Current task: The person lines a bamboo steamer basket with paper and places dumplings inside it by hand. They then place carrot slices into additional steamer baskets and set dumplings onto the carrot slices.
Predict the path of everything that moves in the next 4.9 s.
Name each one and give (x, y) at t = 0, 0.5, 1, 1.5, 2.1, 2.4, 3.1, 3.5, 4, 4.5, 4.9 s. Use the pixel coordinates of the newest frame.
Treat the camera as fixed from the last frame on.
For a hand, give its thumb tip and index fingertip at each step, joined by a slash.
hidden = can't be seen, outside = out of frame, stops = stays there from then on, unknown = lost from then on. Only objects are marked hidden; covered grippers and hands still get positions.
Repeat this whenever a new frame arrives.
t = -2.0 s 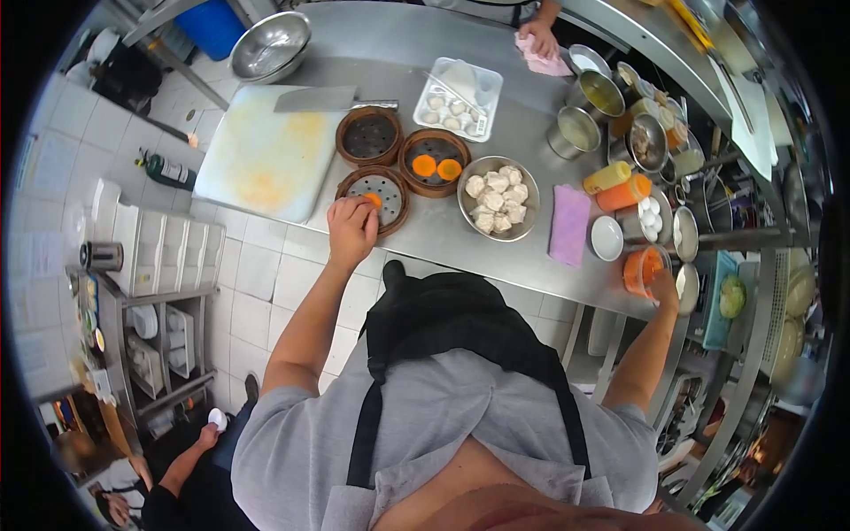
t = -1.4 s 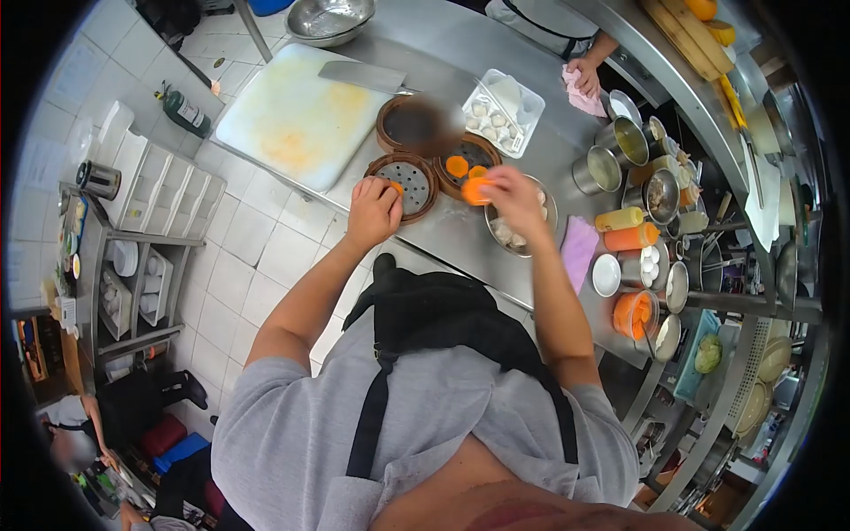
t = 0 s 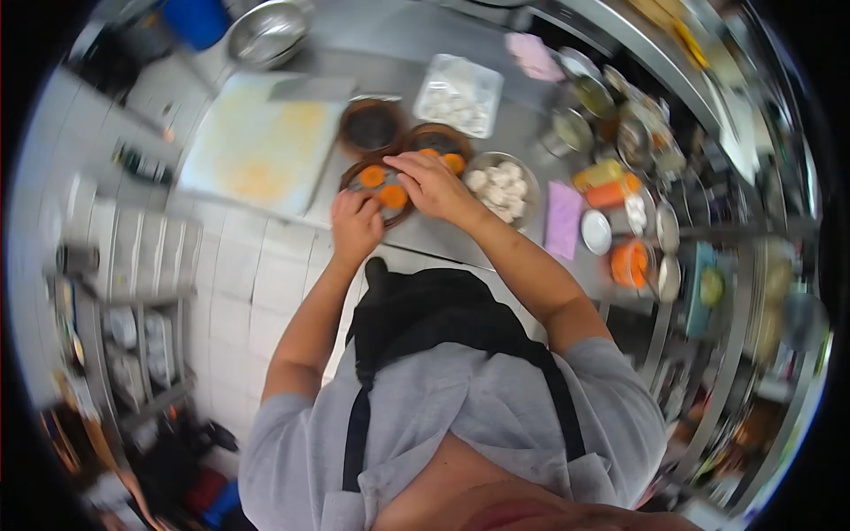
round carrot slice: hidden hidden hidden (630, 184) (439, 144) stops
left hand: (375, 211)/(378, 202) (379, 209)/(389, 195) (376, 210)/(383, 196) (376, 208)/(381, 195) (375, 209)/(379, 195) (376, 208)/(381, 195) (496, 192)/(499, 172) (507, 208)/(498, 186) (504, 206)/(502, 186) (504, 174)/(503, 162) (484, 154)/(512, 166)
right hand: (407, 179)/(396, 161) (639, 245)/(642, 244) (631, 252)/(632, 243) (622, 203)/(622, 200) (464, 145)/(456, 137) (608, 184)/(608, 175) (527, 201)/(526, 179) (515, 204)/(513, 185) (514, 206)/(510, 187) (516, 205)/(517, 177) (512, 201)/(526, 159)

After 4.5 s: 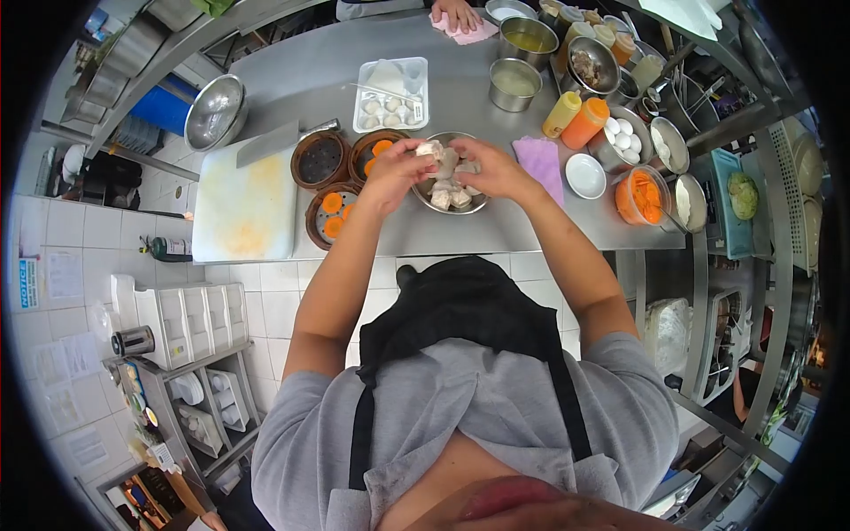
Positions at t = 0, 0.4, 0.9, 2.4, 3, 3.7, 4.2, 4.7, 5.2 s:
pale meat dumpling: (429, 151) (421, 167) (412, 176) (304, 163) stops
pale meat dumpling: hidden hidden hidden hidden (460, 147) (459, 148) (383, 206) (365, 223) (314, 179)
left hand: (429, 157)/(430, 145) (395, 148)/(431, 147) (372, 159)/(414, 154) (275, 225)/(290, 222) (364, 189)/(375, 188) (377, 200)/(400, 204) (342, 176)/(384, 168) (339, 189)/(369, 191) (287, 204)/(318, 198)
right hand: (461, 182)/(453, 153) (428, 183)/(422, 137) (407, 198)/(395, 162) (302, 169)/(291, 153) (473, 147)/(450, 136) (456, 166)/(449, 142) (388, 227)/(380, 187) (359, 239)/(336, 218) (313, 186)/(300, 176)

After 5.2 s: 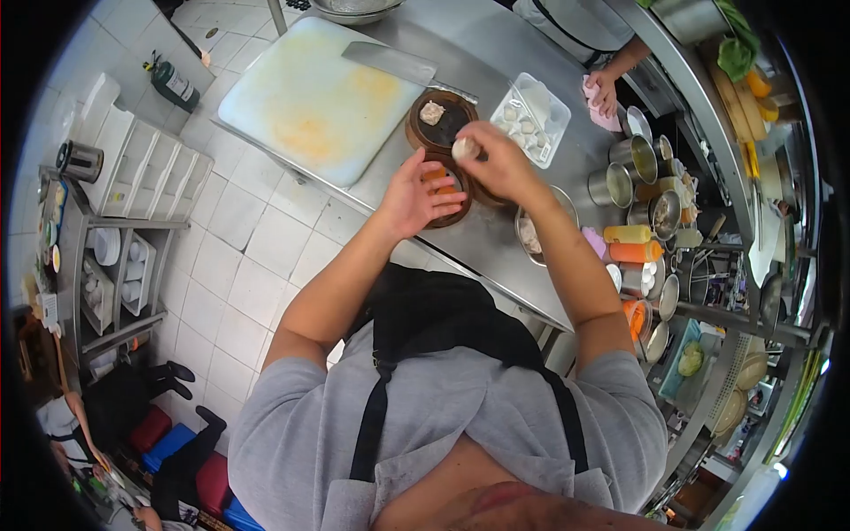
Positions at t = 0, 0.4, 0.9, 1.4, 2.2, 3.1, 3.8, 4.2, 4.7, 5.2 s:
pale meat dumpling: (464, 150) (453, 111) stops
pale meat dumpling: hidden hidden hidden (559, 237) (559, 240) (551, 252) (533, 237) (534, 235) (534, 259) (543, 248)
left hand: (420, 150)/(447, 167) (376, 180)/(393, 185) (427, 184)/(440, 191) (519, 224)/(520, 230) (519, 234)/(521, 240) (534, 204)/(554, 241) (526, 202)/(547, 217) (521, 200)/(546, 219) (522, 200)/(546, 229) (528, 192)/(541, 230)
right hand: (467, 160)/(462, 139) (455, 115)/(446, 98) (568, 186)/(571, 168) (555, 246)/(552, 226) (547, 246)/(553, 230) (551, 261)/(562, 238) (528, 272)/(559, 229) (545, 266)/(571, 227) (531, 270)/(533, 237) (531, 259)/(557, 225)

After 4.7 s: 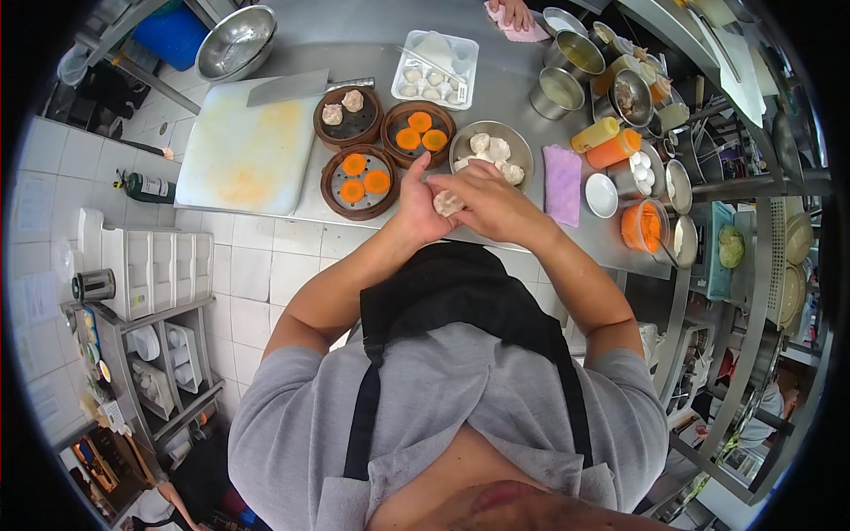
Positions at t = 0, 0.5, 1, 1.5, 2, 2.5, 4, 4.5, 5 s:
pale meat dumpling: (448, 203) (448, 191) (450, 190) (448, 196) (427, 204) (383, 191) (347, 127) stops
left hand: (425, 150)/(471, 166) (426, 140)/(454, 170) (429, 146)/(451, 168) (426, 149)/(453, 170) (393, 151)/(428, 172) (333, 150)/(375, 154) (392, 168)/(409, 170) (417, 184)/(429, 187) (419, 185)/(430, 189)
right hand: (459, 215)/(438, 181) (453, 204)/(462, 157) (448, 186)/(476, 142) (446, 184)/(468, 148) (426, 220)/(410, 193) (374, 203)/(353, 180) (518, 178)/(508, 158) (516, 182)/(508, 159) (514, 182)/(508, 165)

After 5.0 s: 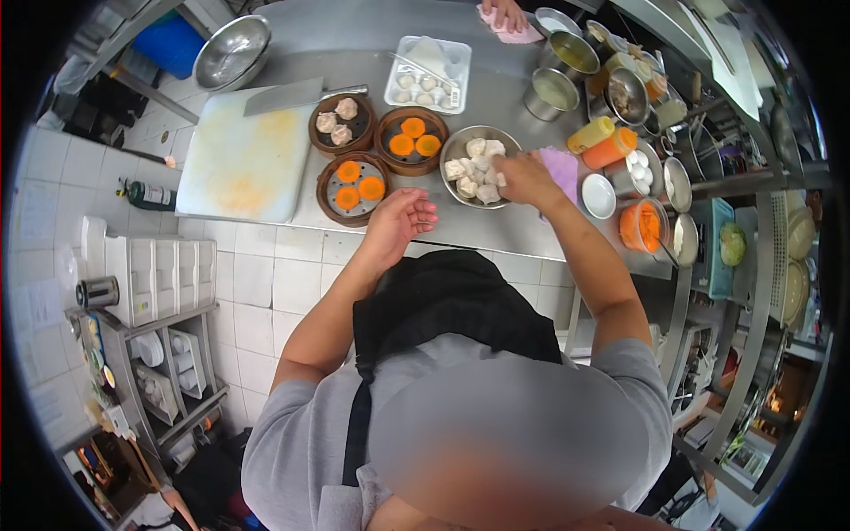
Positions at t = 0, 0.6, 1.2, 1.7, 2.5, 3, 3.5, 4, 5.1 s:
pale meat dumpling: (499, 177) (419, 185) (421, 206) (424, 200) (385, 205) (347, 120) (348, 122) (356, 122) (356, 122)
pale meat dumpling: hidden hidden hidden hidden hidden hidden hidden (494, 150) (395, 186)
left hand: (411, 191)/(422, 195) (404, 156)/(435, 170) (397, 158)/(447, 170) (404, 151)/(438, 167) (361, 160)/(409, 163) (301, 192)/(321, 191) (295, 206)/(312, 205) (351, 186)/(362, 187) (398, 187)/(394, 177)
right hand: (508, 185)/(502, 169) (432, 211)/(426, 170) (424, 220)/(412, 191) (418, 213)/(417, 181) (392, 217)/(373, 196) (352, 124)/(348, 112) (355, 124)/(350, 108) (498, 151)/(494, 135) (408, 205)/(396, 168)

